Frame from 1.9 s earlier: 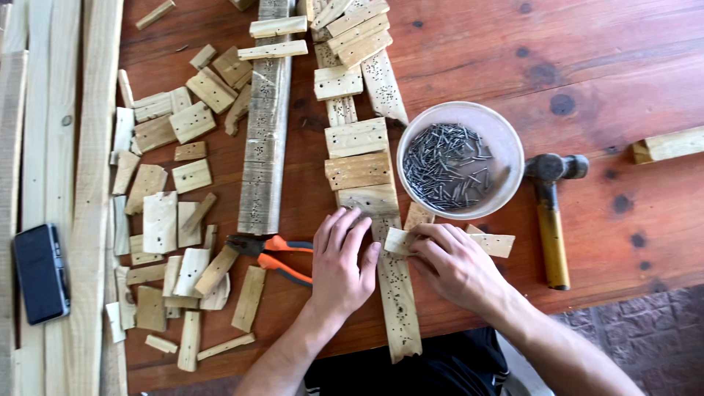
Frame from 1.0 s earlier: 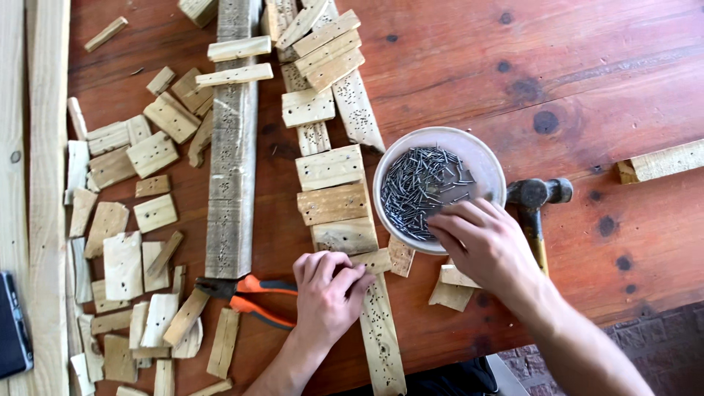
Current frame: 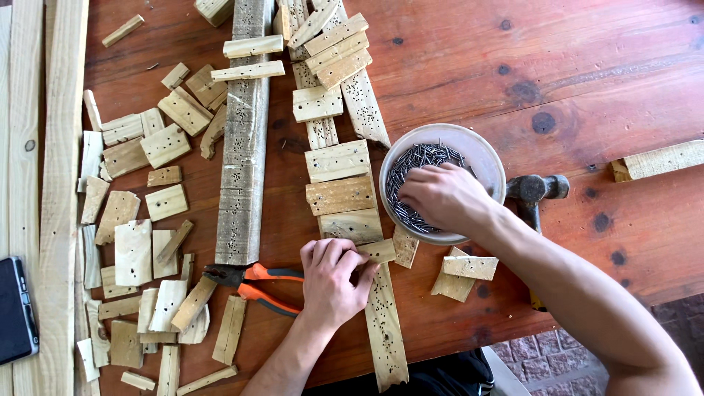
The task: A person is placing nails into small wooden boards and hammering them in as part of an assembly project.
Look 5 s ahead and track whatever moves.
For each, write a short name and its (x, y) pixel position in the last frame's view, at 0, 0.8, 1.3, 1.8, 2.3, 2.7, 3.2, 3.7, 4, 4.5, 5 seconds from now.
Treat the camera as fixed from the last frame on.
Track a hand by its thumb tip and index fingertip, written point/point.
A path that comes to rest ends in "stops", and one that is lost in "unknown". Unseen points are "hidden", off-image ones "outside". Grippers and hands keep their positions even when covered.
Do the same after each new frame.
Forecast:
yellow-handled hammer: (530, 222) (530, 222) (530, 222) (530, 222) (530, 222) (525, 225) (469, 276) (414, 287) (406, 289) stops
small narrow wooden board: (375, 252) (360, 256) (360, 254) (363, 253) (372, 251) (370, 252) (368, 252) stops
left hand: (378, 261)/(365, 261) (364, 259)/(360, 257) (365, 262)/(360, 255) (364, 257)/(361, 252) stops
right hand: (400, 198)/(402, 196) (364, 251)/(379, 249) (366, 248)/(380, 248) (361, 260)/(369, 254) (494, 256)/(489, 252) (508, 233)/(523, 227) (467, 292)/(451, 272) (408, 301)/(397, 293) (398, 302)/(388, 295) (402, 299)/(383, 288) (407, 299)/(391, 306)

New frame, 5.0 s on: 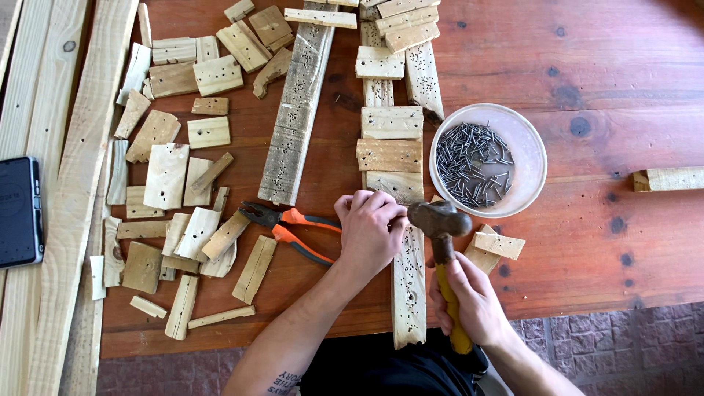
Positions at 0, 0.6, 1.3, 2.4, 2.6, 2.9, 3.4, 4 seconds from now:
yellow-handled hammer: (445, 260) (445, 258) (440, 256) (461, 256) (459, 256) (461, 257) (462, 254) (455, 257)
left hand: (404, 216)/(405, 217) (409, 216)/(408, 218) (391, 224)/(391, 205) (409, 224)/(411, 212) (413, 219)/(409, 221) stops
right hand: (450, 261)/(428, 268) (448, 262)/(427, 266) (444, 256)/(422, 263) (467, 258)/(443, 264) (466, 258)/(441, 264) (467, 259)/(443, 264) (468, 256)/(444, 261) (460, 259)/(436, 264)

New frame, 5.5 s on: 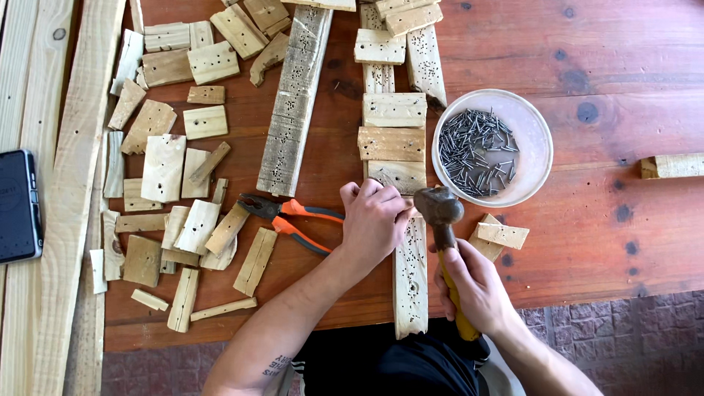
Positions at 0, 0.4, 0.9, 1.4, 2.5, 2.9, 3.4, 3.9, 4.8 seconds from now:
yellow-handled hammer: (447, 247) (446, 248) (447, 246) (474, 245) (553, 234) (565, 217) (555, 207) stops
small tan wooden board: (439, 214) (439, 214) (439, 214) (439, 214) (439, 214) (439, 214) (439, 214) (445, 221) (414, 229)
left hand: (414, 205)/(410, 208) (415, 203)/(407, 206) (402, 214)/(405, 208) (402, 214)/(404, 209) (403, 211)/(398, 208) (404, 205)/(399, 207) (407, 202)/(403, 205) (406, 203)/(402, 204) (413, 248)/(410, 215)
right hand: (448, 249)/(428, 255) (448, 252)/(429, 254) (449, 248)/(429, 252) (480, 252)/(451, 252) (553, 237)/(538, 231) (556, 218)/(568, 214) (503, 231)/(505, 228) (443, 244)/(452, 217) (430, 233)/(434, 218)

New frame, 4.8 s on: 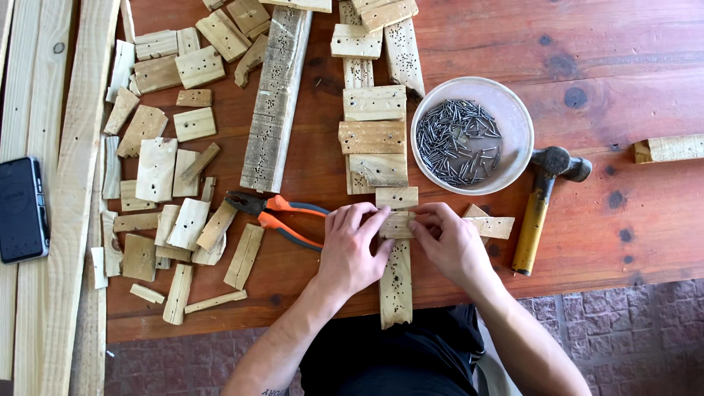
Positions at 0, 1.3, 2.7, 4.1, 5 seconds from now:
left hand: (393, 242)/(389, 210) (401, 229)/(390, 199) (392, 233)/(388, 202) (397, 222)/(397, 215) (401, 218)/(396, 224)
right hand: (411, 227)/(416, 213) (429, 166)/(431, 164) (411, 216)/(405, 220) (408, 216)/(403, 216) (544, 195)/(547, 192)

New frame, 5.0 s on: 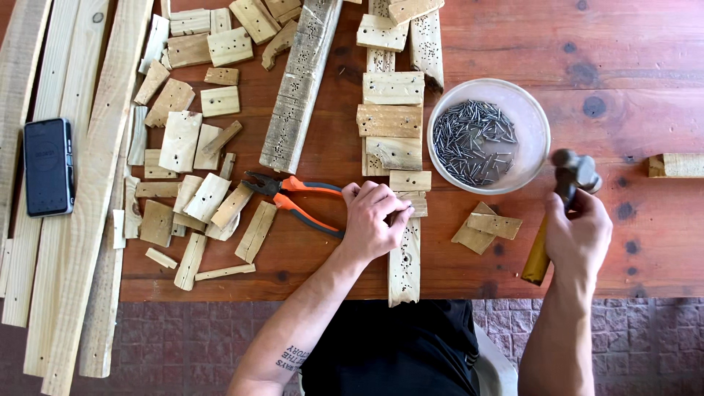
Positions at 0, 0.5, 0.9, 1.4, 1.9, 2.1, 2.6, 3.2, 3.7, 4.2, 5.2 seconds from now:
yellow-handled hammer: (559, 207) (470, 243) (461, 246) (448, 246) (452, 253) (442, 244) (445, 249) (457, 249) (454, 240) (545, 229) (556, 204)
left hand: (412, 206)/(407, 212) (410, 207)/(408, 211) (410, 206)/(407, 212) (407, 208)/(408, 211) (407, 218)/(400, 189) (407, 216)/(395, 187) (408, 215)/(395, 188) (408, 217)/(399, 192) (403, 216)/(396, 189) (415, 207)/(412, 200) (420, 203)/(414, 200)
right hand: (555, 197)/(559, 195) (471, 236)/(452, 222) (458, 241)/(439, 237) (445, 243)/(432, 223) (448, 254)/(430, 257) (434, 247)/(425, 230) (438, 252)/(426, 266) (453, 246)/(440, 260) (449, 229)/(439, 235) (540, 227)/(546, 199) (479, 163)/(479, 158)

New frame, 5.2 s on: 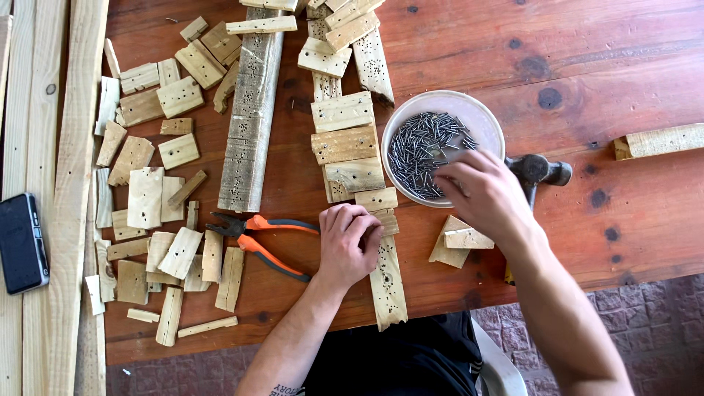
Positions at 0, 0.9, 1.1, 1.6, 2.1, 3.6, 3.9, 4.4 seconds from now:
small narrow wooden board: (376, 199) (376, 199) (376, 199) (376, 199) (361, 188) (350, 127) stops
small tan wooden board: (384, 222) (384, 221) (382, 221) (374, 225) (361, 214) (352, 151) stops
small pale tapered board: (469, 239) (469, 239) (469, 239) (469, 239) (469, 239) (453, 247) (448, 232) (358, 180)
long hole-riddled plank with cross boards: (357, 179) (357, 179) (357, 179) (357, 179) (341, 166) (328, 106) stops
small steel nail: hidden (415, 159) (408, 195) (386, 210) hidden (450, 212) (469, 208) (387, 184)
left hand: (383, 227)/(377, 225) (380, 226)/(375, 224) (379, 227)/(373, 222) (358, 210)/(319, 177) (345, 201)/(307, 166) (449, 262)/(448, 237) (426, 248)/(429, 234) (348, 190)/(343, 183)
right hand: (435, 179)/(434, 173) (422, 164)/(421, 156) (419, 202)/(420, 195) (385, 213)/(393, 211) (374, 201)/(379, 196) (454, 213)/(455, 206) (474, 210)/(477, 204) (388, 189)/(386, 181)

